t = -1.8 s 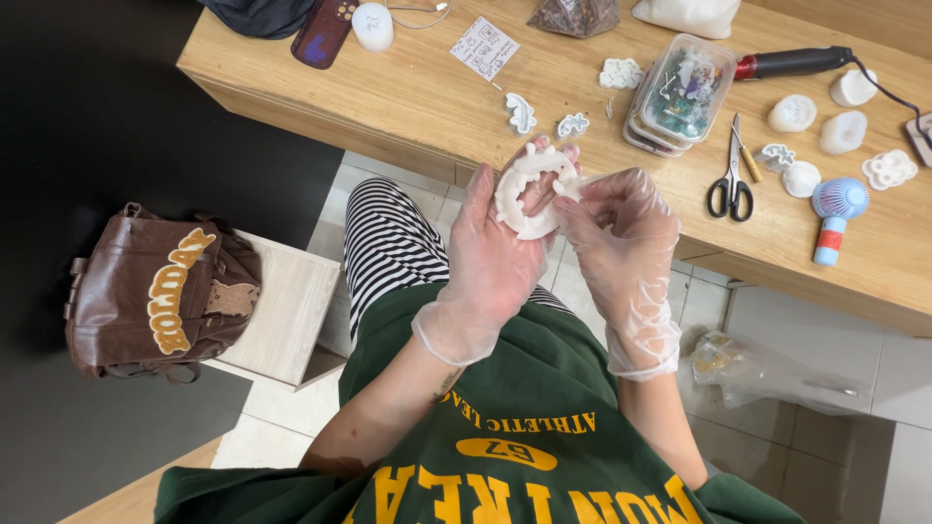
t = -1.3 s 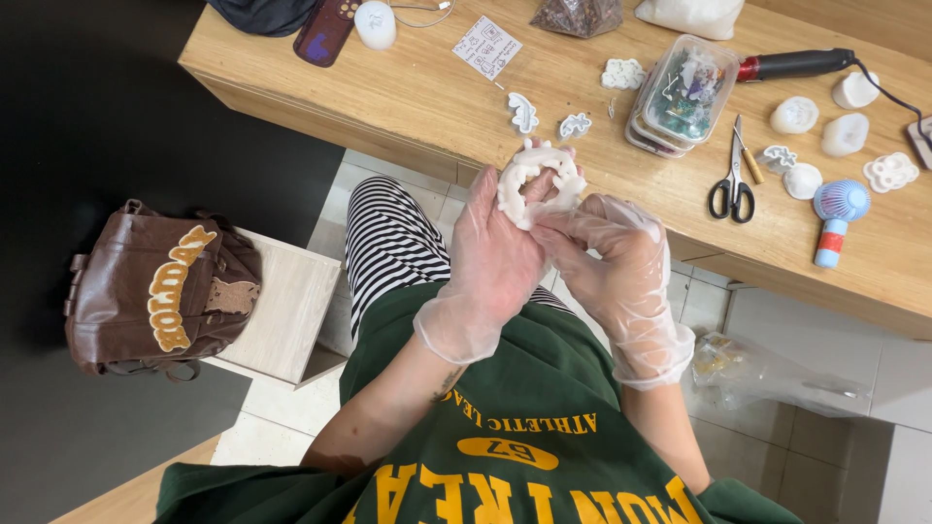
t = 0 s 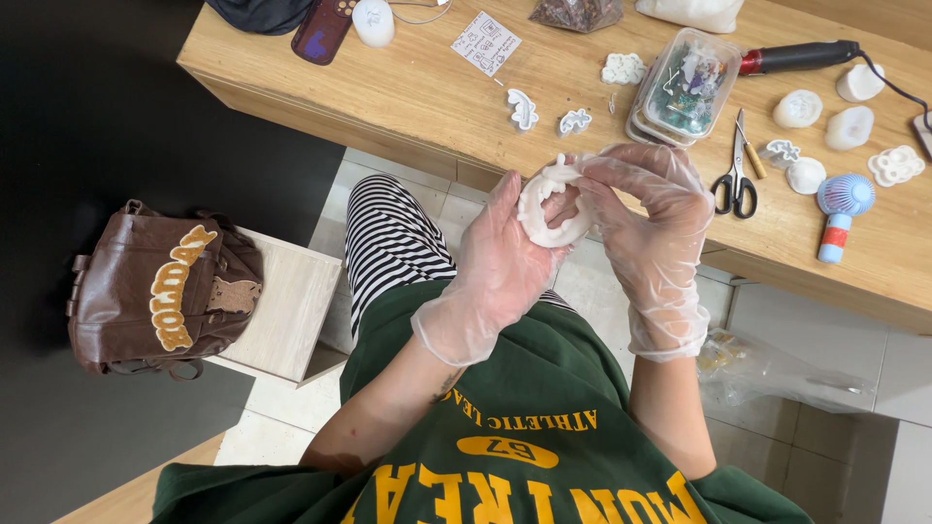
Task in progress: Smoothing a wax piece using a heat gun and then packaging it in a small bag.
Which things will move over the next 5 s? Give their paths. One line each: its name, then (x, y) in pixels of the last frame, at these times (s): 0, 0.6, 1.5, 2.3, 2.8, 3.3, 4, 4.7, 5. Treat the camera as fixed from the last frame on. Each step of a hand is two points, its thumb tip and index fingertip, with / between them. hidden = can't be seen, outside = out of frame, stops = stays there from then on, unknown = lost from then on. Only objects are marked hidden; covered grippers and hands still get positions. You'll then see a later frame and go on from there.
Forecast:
white wax wreath ring: (555, 205) (510, 189) (529, 205) (537, 209) (538, 202) (523, 199) (530, 210) (532, 194) (525, 188)
left hand: (510, 173)/(566, 161) (459, 167)/(517, 151) (473, 166)/(543, 170) (484, 174)/(545, 178) (477, 173)/(539, 163) (454, 165)/(535, 162) (472, 173)/(545, 172) (461, 169)/(527, 147) (456, 168)/(516, 142)
right hand: (580, 191)/(587, 167) (665, 247)/(627, 191) (569, 209)/(574, 185) (563, 202)/(568, 182) (587, 186)/(592, 157) (589, 200)/(585, 175) (560, 211)/(574, 192) (630, 176)/(604, 147) (602, 180)/(553, 165)

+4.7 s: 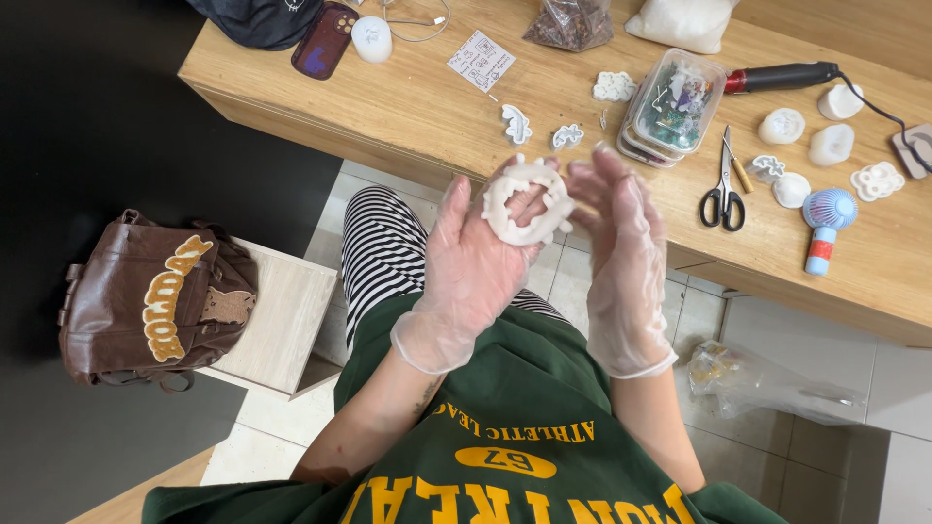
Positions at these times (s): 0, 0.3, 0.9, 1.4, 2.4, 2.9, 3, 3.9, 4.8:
white wax wreath ring: (527, 202) (521, 197) (523, 196) (524, 195) (522, 192) (532, 205) (531, 205) (537, 231) (549, 216)
left hand: (458, 178)/(523, 157) (454, 176)/(512, 152) (452, 169)/(534, 159) (451, 171)/(530, 151) (457, 170)/(513, 145) (473, 176)/(520, 139) (472, 176)/(521, 140) (439, 186)/(532, 160) (433, 181)/(513, 155)
right hand: (622, 186)/(597, 158) (596, 189)/(549, 175) (584, 200)/(574, 172) (600, 198)/(586, 169) (605, 195)/(544, 176) (626, 203)/(535, 177) (634, 206)/(533, 173) (683, 232)/(565, 210) (677, 218)/(591, 184)

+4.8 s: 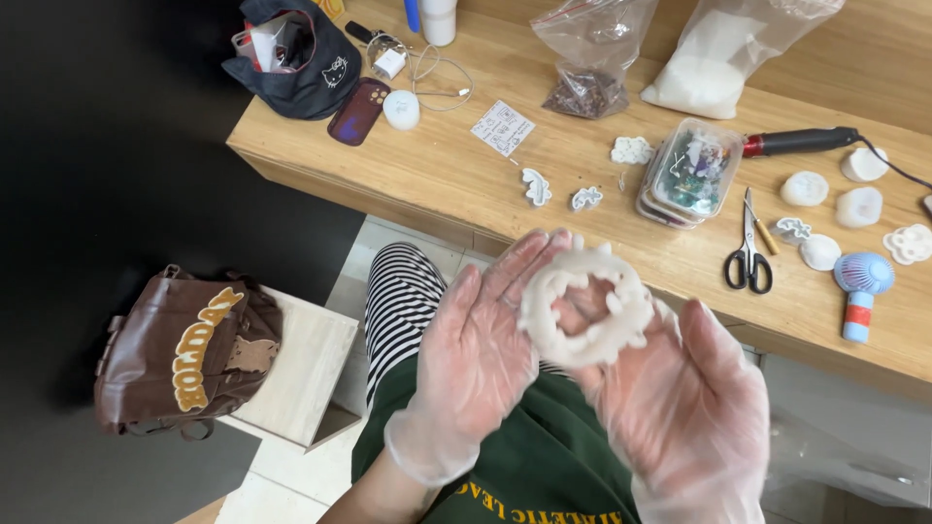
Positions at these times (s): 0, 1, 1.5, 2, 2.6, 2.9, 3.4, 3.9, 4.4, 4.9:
white wax wreath ring: (585, 306) (591, 235) (619, 233) (611, 232) (602, 231) (569, 221) (586, 229) stops
small printed plastic bag: (502, 128) (502, 128) (502, 128) (480, 107) (488, 108) (460, 177) (477, 223) (530, 223) (514, 230) (530, 215)
left hand: (471, 263)/(544, 238) (452, 219)/(502, 213) (445, 164)/(456, 162) (504, 147)/(501, 136) (476, 106)/(479, 104) (429, 181)/(429, 172) (448, 221)/(448, 220) (516, 237)/(533, 234) (538, 254)/(545, 245) (561, 267)/(565, 243)
right hand: (707, 306)/(619, 266) (657, 230)/(597, 212) (671, 244)/(628, 225) (656, 244)/(617, 234) (642, 238)/(606, 231) (598, 215)/(572, 216) (612, 219)/(618, 216) (524, 251)/(525, 238) (545, 247)/(556, 236) (538, 257)/(531, 244)

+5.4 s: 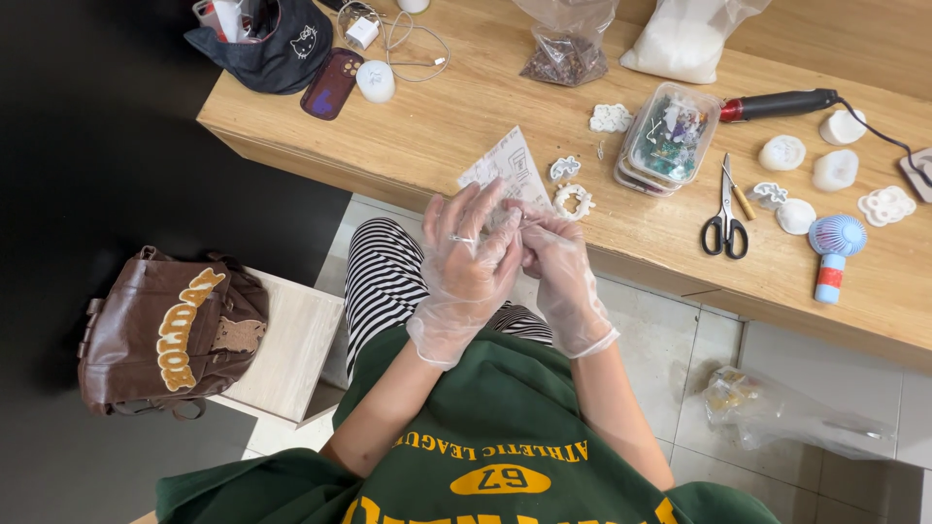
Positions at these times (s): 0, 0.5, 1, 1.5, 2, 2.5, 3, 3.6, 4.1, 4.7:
small printed plastic bag: (505, 175) (494, 173) (501, 192) (472, 219) (472, 206) (446, 176) (464, 147) (473, 138) (474, 145) (473, 151)
left hand: (517, 243)/(517, 215) (528, 246)/(532, 214) (529, 249)/(501, 188) (413, 192)/(470, 138) (440, 180)/(479, 150) (398, 148)/(437, 129) (420, 131)/(454, 106) (432, 121)/(464, 101) (431, 125)/(463, 103) (433, 131)/(463, 109)
right hand: (519, 221)/(505, 206) (561, 213)/(534, 199) (616, 201)/(514, 171) (584, 202)/(472, 193) (567, 199)/(478, 189) (596, 215)/(593, 210) (567, 194)/(591, 186) (568, 209)/(584, 221) (564, 202)/(586, 211) (555, 199)/(583, 192)

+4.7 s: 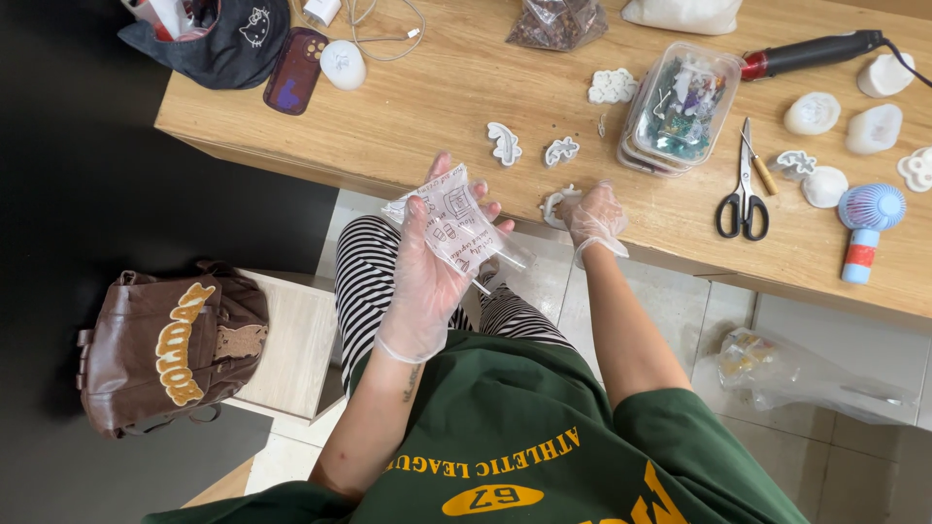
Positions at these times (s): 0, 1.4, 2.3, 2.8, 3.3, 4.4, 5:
white wax wreath ring: (561, 207) (500, 278) (493, 283) (478, 282) (469, 289) (499, 292) (488, 295)
small printed plastic bag: (456, 224) (424, 257) (413, 257) (412, 252) (407, 246) (447, 242) (439, 245)
left hand: (408, 200)/(443, 155) (401, 274)/(386, 170) (389, 277)/(383, 176) (355, 266)/(387, 171) (366, 260)/(382, 172) (390, 235)/(370, 159) (396, 237)/(373, 167)
right hand: (557, 208)/(588, 198) (529, 275)/(505, 241) (534, 272)/(500, 248) (530, 276)/(492, 240) (527, 286)/(489, 236) (563, 271)/(521, 237) (549, 278)/(523, 242)

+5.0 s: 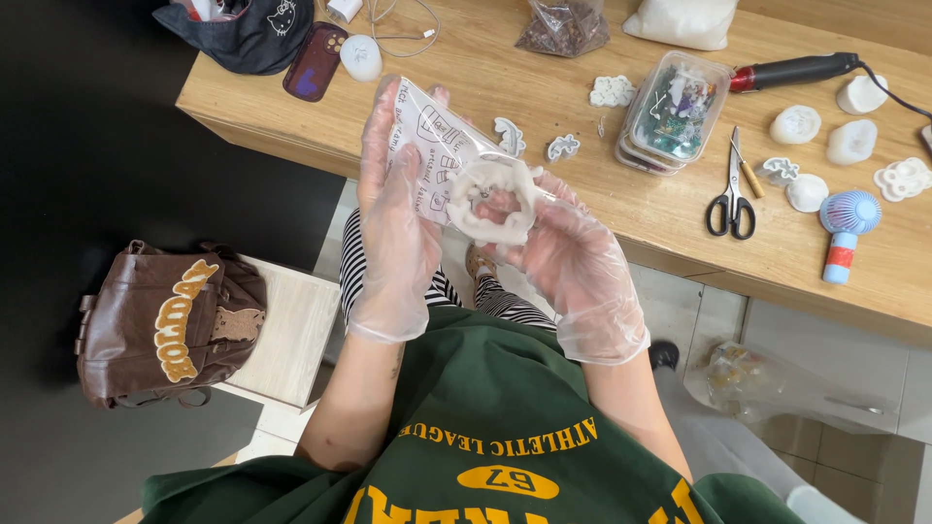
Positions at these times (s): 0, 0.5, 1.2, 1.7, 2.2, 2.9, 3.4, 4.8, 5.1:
white wax wreath ring: (492, 201) (501, 204) (507, 219) (514, 203) (502, 213) (527, 220) (561, 207) (564, 192) (559, 197)
small printed plastic bag: (449, 160) (456, 165) (460, 175) (473, 177) (463, 184) (469, 228) (459, 213) (445, 199) (445, 199)
left hand: (410, 143)/(392, 81) (427, 148)/(407, 87) (418, 158)/(411, 104) (436, 171)/(424, 115) (384, 175)/(425, 114) (414, 180)/(488, 188) (416, 177)/(460, 176) (525, 173)/(568, 172) (520, 179)/(559, 178)
right hand: (549, 202)/(526, 171) (559, 192)/(531, 172) (554, 201)/(527, 191) (561, 193)/(540, 177) (549, 203)/(528, 182) (571, 200)/(544, 186) (592, 201)/(576, 179) (587, 182)/(586, 161) (583, 193)/(592, 162)

